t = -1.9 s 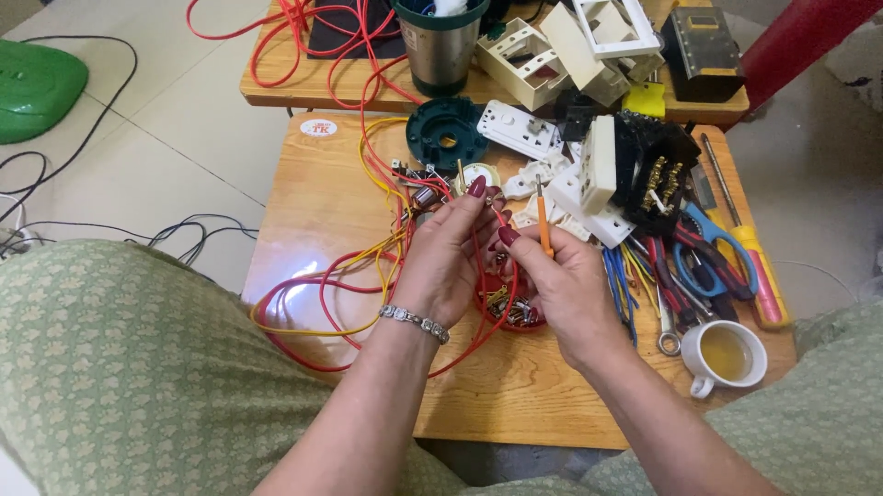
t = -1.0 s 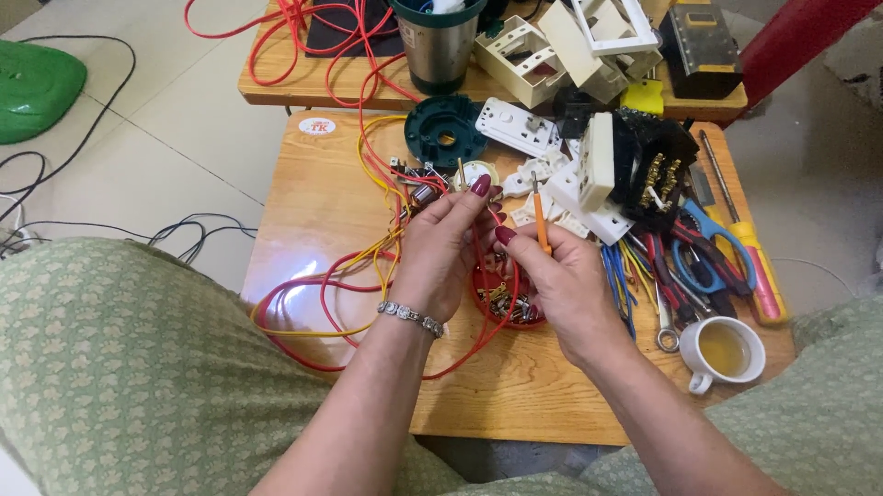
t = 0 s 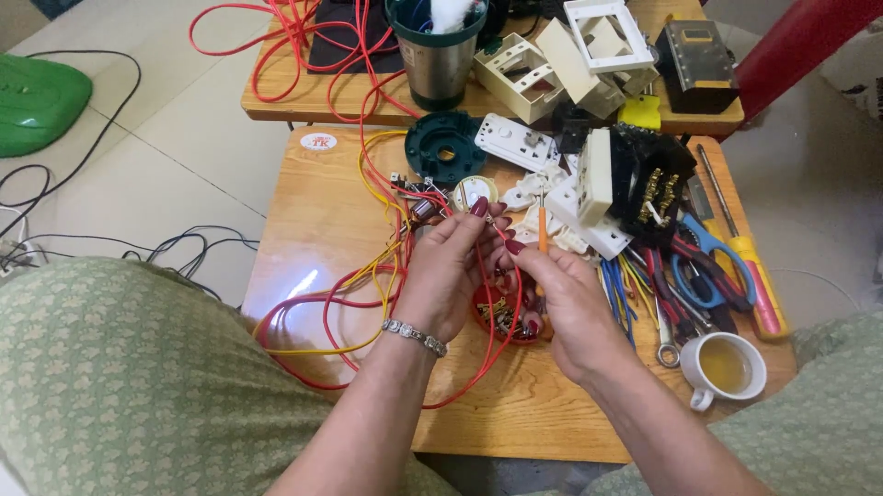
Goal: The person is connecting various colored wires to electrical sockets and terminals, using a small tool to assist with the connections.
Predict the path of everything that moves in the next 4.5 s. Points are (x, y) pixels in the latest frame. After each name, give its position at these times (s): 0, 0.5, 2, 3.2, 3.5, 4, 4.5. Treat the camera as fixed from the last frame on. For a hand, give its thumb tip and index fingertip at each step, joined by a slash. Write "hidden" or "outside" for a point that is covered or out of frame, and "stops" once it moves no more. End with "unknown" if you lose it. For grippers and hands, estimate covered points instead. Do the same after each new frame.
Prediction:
small orange screwdriver: (544, 240) (542, 258) (545, 239) (543, 245) (544, 246) (540, 248) (535, 247)
left hand: (482, 211)/(495, 211) (482, 213)/(492, 213) (469, 206)/(472, 207) (500, 225)/(499, 228) (489, 226)/(496, 241) (491, 224)/(494, 245) (494, 234)/(494, 237)
right hand: (514, 249)/(502, 262) (519, 245)/(502, 256) (517, 244)/(507, 247) (508, 253)/(503, 261) (505, 262)/(504, 260) stops

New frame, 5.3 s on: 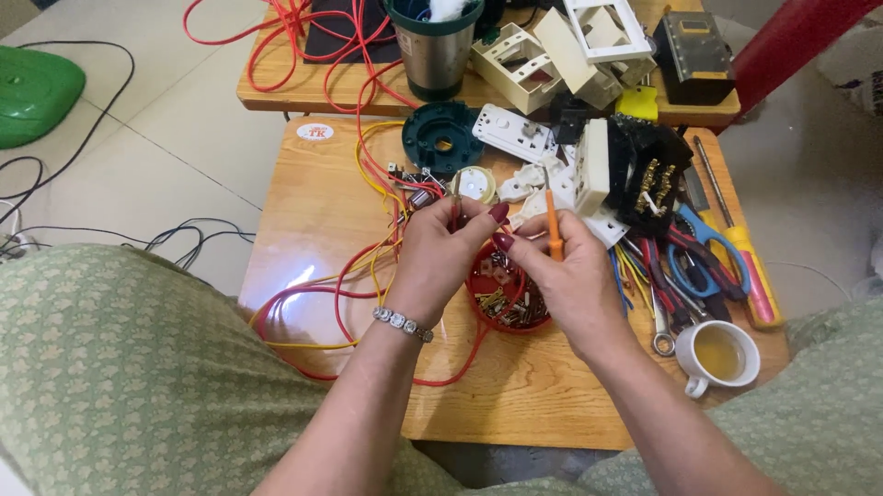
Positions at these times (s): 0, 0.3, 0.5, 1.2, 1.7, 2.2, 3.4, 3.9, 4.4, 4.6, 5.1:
red twin-core cable with brass pin ends: (481, 335) (477, 338) (479, 339) (485, 337) (489, 337) (485, 335) (491, 337) (493, 337) (503, 344) stops
left hand: (498, 221)/(498, 222) (500, 223)/(500, 224) (505, 220)/(503, 222) (503, 216)/(498, 223) (515, 206)/(512, 217) (508, 202)/(506, 211) (474, 215)/(478, 196) (473, 211)/(474, 177) (466, 201)/(468, 192) (470, 196)/(473, 195) (469, 201)/(468, 202)
right hand: (507, 243)/(520, 237) (514, 246)/(509, 249) (508, 246)/(501, 258) (507, 248)/(503, 253) (516, 234)/(507, 244) (517, 228)/(507, 244) (524, 231)/(512, 244) (507, 238)/(502, 234) (502, 246)/(503, 242) (503, 248)/(504, 245) (504, 253)/(503, 250)

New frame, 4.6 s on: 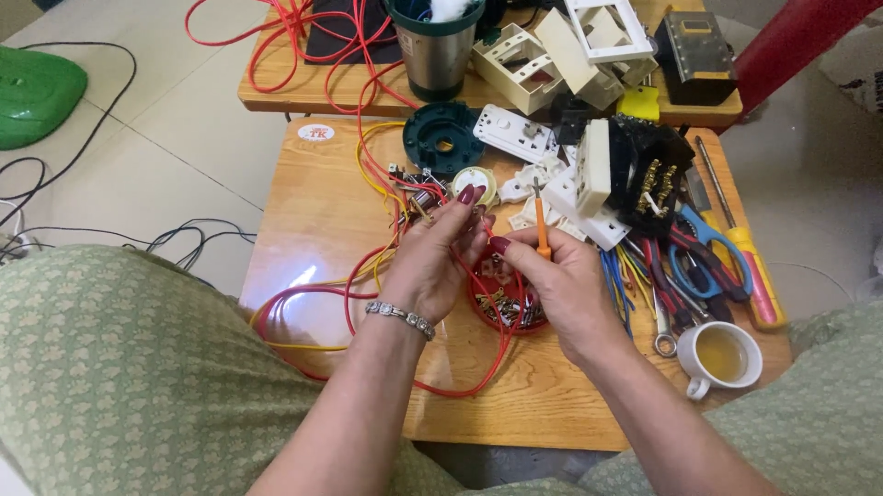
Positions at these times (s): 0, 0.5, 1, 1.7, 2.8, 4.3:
left hand: (469, 197)/(472, 196) (469, 202)/(468, 203) (471, 203)/(470, 202) (478, 208)/(474, 209) (483, 206)/(481, 213) (495, 208)/(496, 213)

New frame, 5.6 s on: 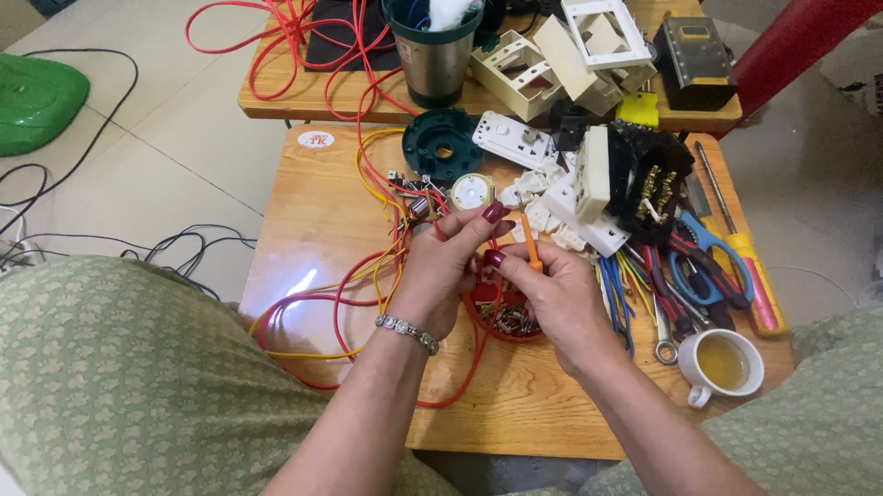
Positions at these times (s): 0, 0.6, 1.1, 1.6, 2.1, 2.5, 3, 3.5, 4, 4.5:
small orange screwdriver: (531, 245) (532, 239) (540, 235) (549, 248) (550, 248) (546, 246) (554, 251) (556, 252) (545, 246) (539, 243)
red twin-core cable with brass pin ends: (480, 344) (462, 341) stops
left hand: (496, 211)/(496, 214) (496, 214)/(493, 215) (477, 220)/(479, 214) (480, 221)/(483, 216) (482, 221)/(484, 218) (483, 223)/(485, 219) (486, 224)/(488, 222) (486, 228)/(490, 223) (486, 227)/(490, 221) (485, 219)/(489, 219)
right hand: (494, 258)/(494, 260) (497, 251)/(499, 250) (558, 261)/(541, 226) (564, 272)/(545, 248) (565, 267)/(548, 244) (571, 264)/(548, 247) (560, 279)/(556, 255) (564, 272)/(555, 251) (569, 249)/(555, 280) (562, 252)/(549, 249)

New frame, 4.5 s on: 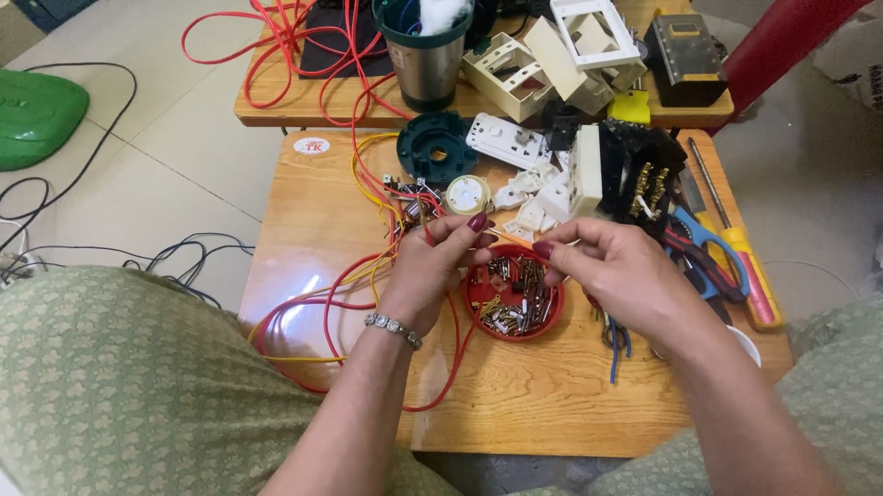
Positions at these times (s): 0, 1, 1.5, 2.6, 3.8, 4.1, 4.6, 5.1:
small orange screwdriver: (531, 245) (529, 250) (529, 253) (525, 261) (534, 270) (539, 278) (526, 256) (520, 258)
red twin-core cable with brass pin ends: (461, 344) (458, 352) (455, 358) (449, 363) (453, 362) (455, 361) (459, 346) (467, 352)
left hand: (478, 222)/(482, 222) (482, 226)/(486, 228) (481, 231)/(484, 233) (477, 238)/(482, 237) (480, 235)/(484, 239) (478, 232)/(483, 236) (461, 206)/(475, 209) (466, 215)/(465, 208)
right hand: (554, 254)/(541, 250) (556, 263)/(540, 255) (552, 273)/(538, 270) (547, 272)/(526, 266) (545, 269)/(524, 276) (542, 267)/(525, 279) (489, 278)/(485, 268) (477, 284)/(475, 279)

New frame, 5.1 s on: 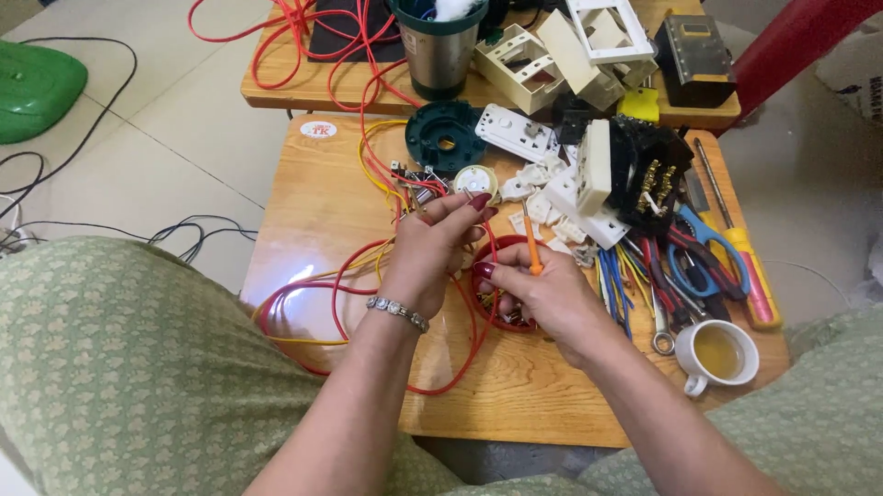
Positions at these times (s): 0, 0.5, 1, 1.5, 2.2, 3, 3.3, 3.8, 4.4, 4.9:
small orange screwdriver: (533, 249) (561, 238) (545, 241) (582, 232) (586, 230) (603, 227) (585, 232) (561, 221) (560, 217) (569, 209)
red twin-core cable with brass pin ends: (476, 340) (487, 335) (495, 332) (507, 322) (509, 322) (562, 328) (566, 332) (575, 333) (584, 331) (575, 335)
left hand: (480, 204)/(479, 197) (456, 182)/(451, 178) (446, 180)/(477, 182) (390, 169)/(397, 165) (485, 260)/(490, 248) (458, 252)/(474, 231) (461, 257)/(478, 234) (465, 249)/(475, 219) (469, 236)/(473, 211) (500, 215)/(491, 197)
right hand: (489, 273)/(485, 268) (511, 245)/(508, 240) (492, 261)/(495, 248) (530, 243)/(534, 236) (542, 238)/(544, 236) (576, 243)/(575, 237) (565, 247)/(562, 240) (550, 239)/(561, 247) (554, 240)/(564, 241) (547, 238)/(548, 231)

